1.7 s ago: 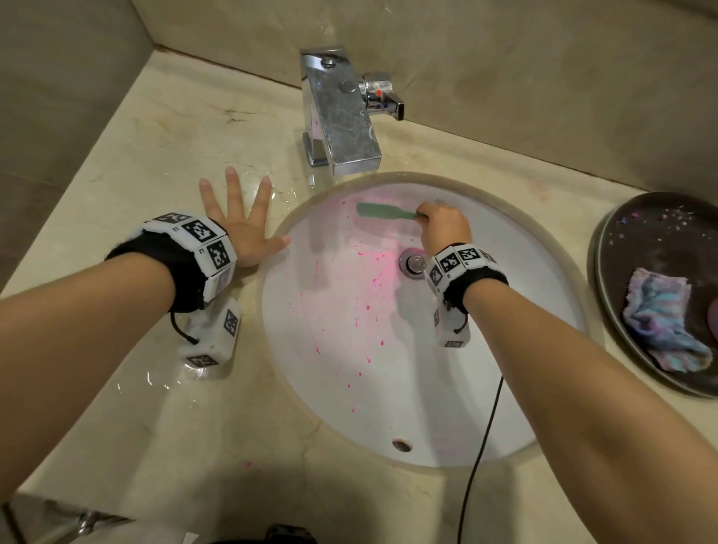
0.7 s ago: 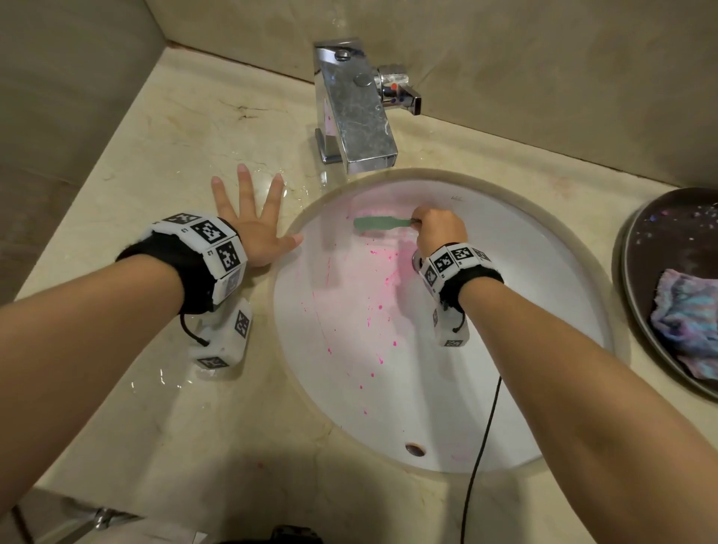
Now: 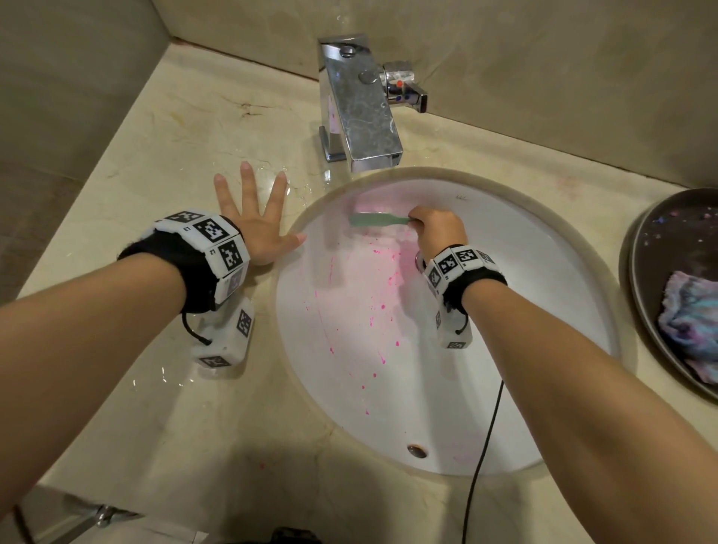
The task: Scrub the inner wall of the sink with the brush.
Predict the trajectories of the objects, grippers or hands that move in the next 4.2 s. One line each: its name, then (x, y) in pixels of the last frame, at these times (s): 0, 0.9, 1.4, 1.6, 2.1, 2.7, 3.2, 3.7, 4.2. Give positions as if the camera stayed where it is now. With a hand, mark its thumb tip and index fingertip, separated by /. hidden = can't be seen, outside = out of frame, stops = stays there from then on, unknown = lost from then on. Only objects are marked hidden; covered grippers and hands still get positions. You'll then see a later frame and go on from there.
green scrub brush: (395, 220) (421, 230) (399, 237) (412, 241) (450, 236) (443, 242) (395, 245) (390, 233) (394, 235)
right hand: (414, 216)/(410, 218) (440, 232)/(436, 231) (422, 236)/(416, 239) (433, 248)/(428, 250) (476, 243)/(472, 239) (465, 249)/(464, 249) (421, 252)/(414, 258) (409, 232)/(405, 234) (417, 233)/(409, 235)

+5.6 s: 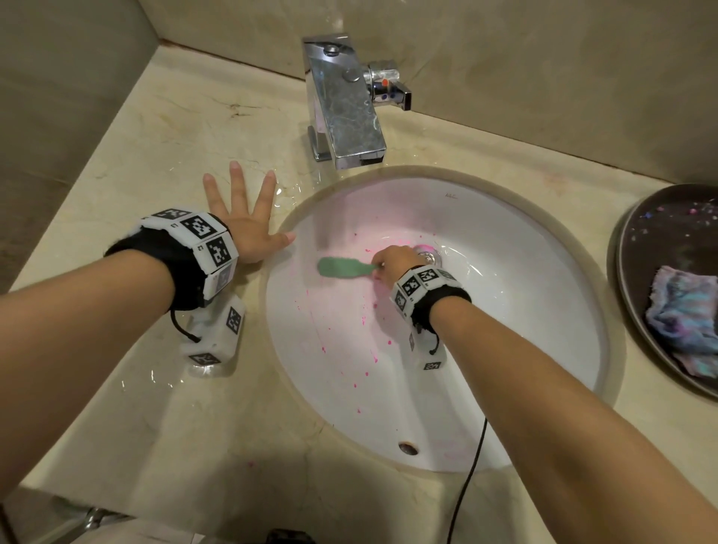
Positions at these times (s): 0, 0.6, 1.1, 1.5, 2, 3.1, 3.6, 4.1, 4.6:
green scrub brush: (362, 269) (372, 256) (367, 262) (365, 273) (353, 283) (373, 258) (359, 267) (355, 274) (354, 280)
left hand: (296, 234)/(269, 174) (297, 234)/(269, 174) (297, 234)/(270, 175) (297, 234)/(269, 174) (297, 234)/(269, 174) (297, 234)/(270, 175) (297, 233)/(270, 174) (269, 290)/(270, 198) (250, 315)/(267, 206)
right hand: (382, 271)/(378, 274) (392, 255)/(384, 261) (388, 265)/(382, 269) (380, 278)/(379, 282) (367, 286)/(371, 293) (385, 266)/(386, 274) (364, 267)/(375, 271) (358, 279)/(355, 259) (360, 289)/(353, 267)

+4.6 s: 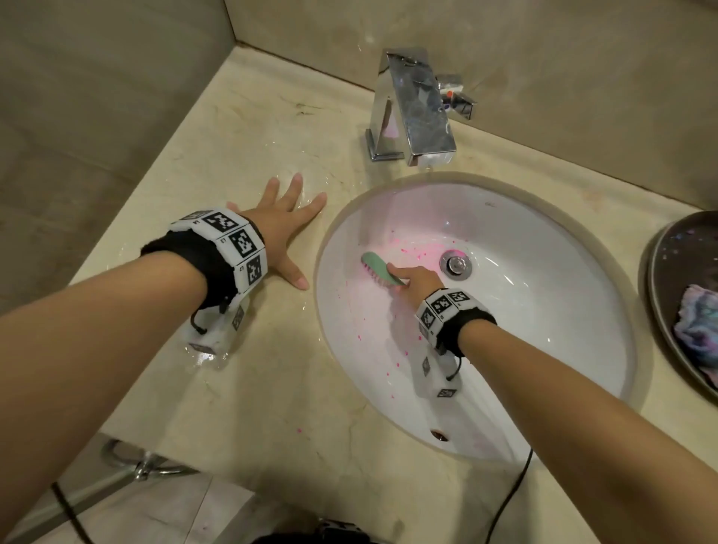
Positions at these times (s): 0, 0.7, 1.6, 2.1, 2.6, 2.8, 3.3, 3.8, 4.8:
green scrub brush: (388, 277) (387, 307) (368, 316) (377, 315) (371, 303) (357, 310) (368, 331) (367, 335) (359, 300)
right hand: (394, 286)/(387, 265) (397, 311)/(384, 291) (370, 323)/(360, 301) (380, 326)/(369, 303) (370, 318)/(363, 292) (359, 325)/(349, 297) (374, 345)/(356, 319) (374, 346)/(353, 321) (359, 311)/(351, 276)

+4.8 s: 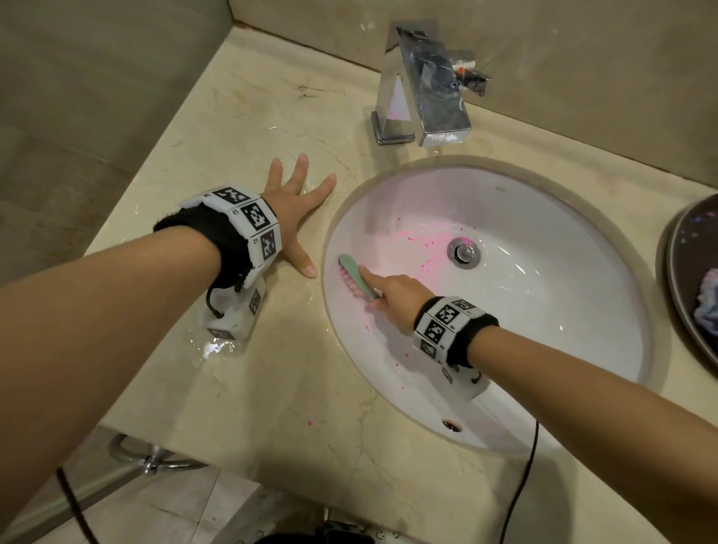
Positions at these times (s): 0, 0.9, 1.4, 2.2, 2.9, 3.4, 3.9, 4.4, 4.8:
green scrub brush: (367, 289) (356, 285) (351, 279) (359, 313) (359, 277) (384, 334) (412, 345) (413, 346) (408, 348)
left hand: (310, 280)/(332, 178) (308, 281)/(332, 179) (308, 281)/(332, 178) (309, 280)/(332, 176) (318, 296)/(301, 239) (313, 322)/(299, 258) (320, 306)/(308, 259) (321, 301)/(308, 253) (318, 306)/(308, 253)
right hand: (367, 301)/(357, 265) (351, 293)/(348, 270) (346, 286)/(341, 266) (358, 326)/(346, 294) (354, 284)/(345, 267) (385, 348)/(366, 319) (414, 356)/(392, 329) (420, 360)/(395, 334) (412, 363)/(388, 336)

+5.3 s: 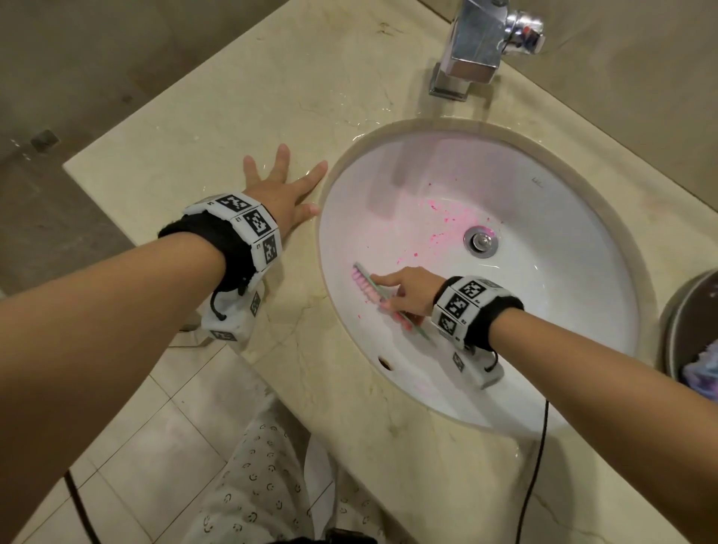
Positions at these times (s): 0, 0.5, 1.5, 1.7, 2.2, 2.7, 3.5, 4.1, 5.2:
green scrub brush: (383, 295) (380, 291) (396, 316) (369, 307) (377, 316) (368, 307) (410, 321) (387, 300) (368, 279)
right hand: (379, 307)/(369, 279) (377, 302)/(369, 273) (395, 332)/(380, 301) (369, 324)/(354, 291) (374, 334)/(359, 298) (367, 325)/(354, 291) (411, 335)/(396, 307) (383, 313)/(377, 284) (359, 293)/(360, 256)

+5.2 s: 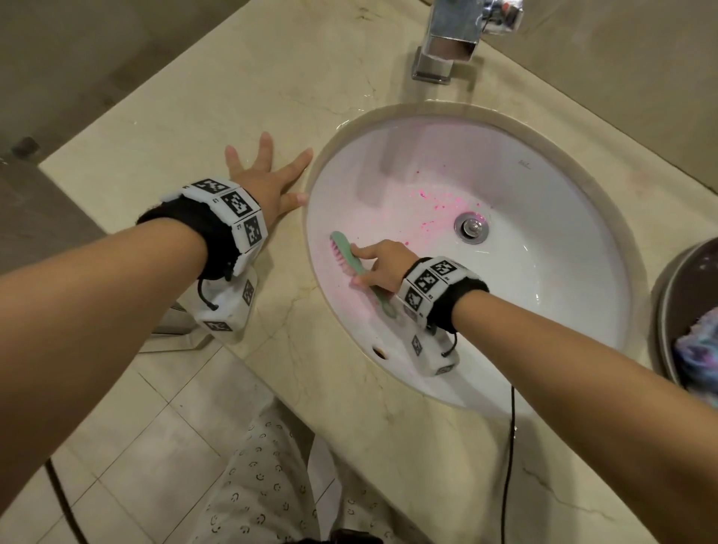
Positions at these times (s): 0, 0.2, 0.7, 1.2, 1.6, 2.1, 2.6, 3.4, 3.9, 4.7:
green scrub brush: (359, 269) (380, 278) (378, 269) (372, 268) (358, 274) (351, 274) (349, 228) (359, 300) (375, 308) (362, 265)
right hand: (350, 283)/(351, 247) (375, 295)/(369, 258) (374, 284)/(371, 249) (369, 283)/(362, 250) (355, 291)/(341, 257) (351, 291)/(335, 256) (342, 236)/(344, 203) (359, 315)/(337, 282) (371, 321)/(355, 285) (352, 275)/(358, 244)

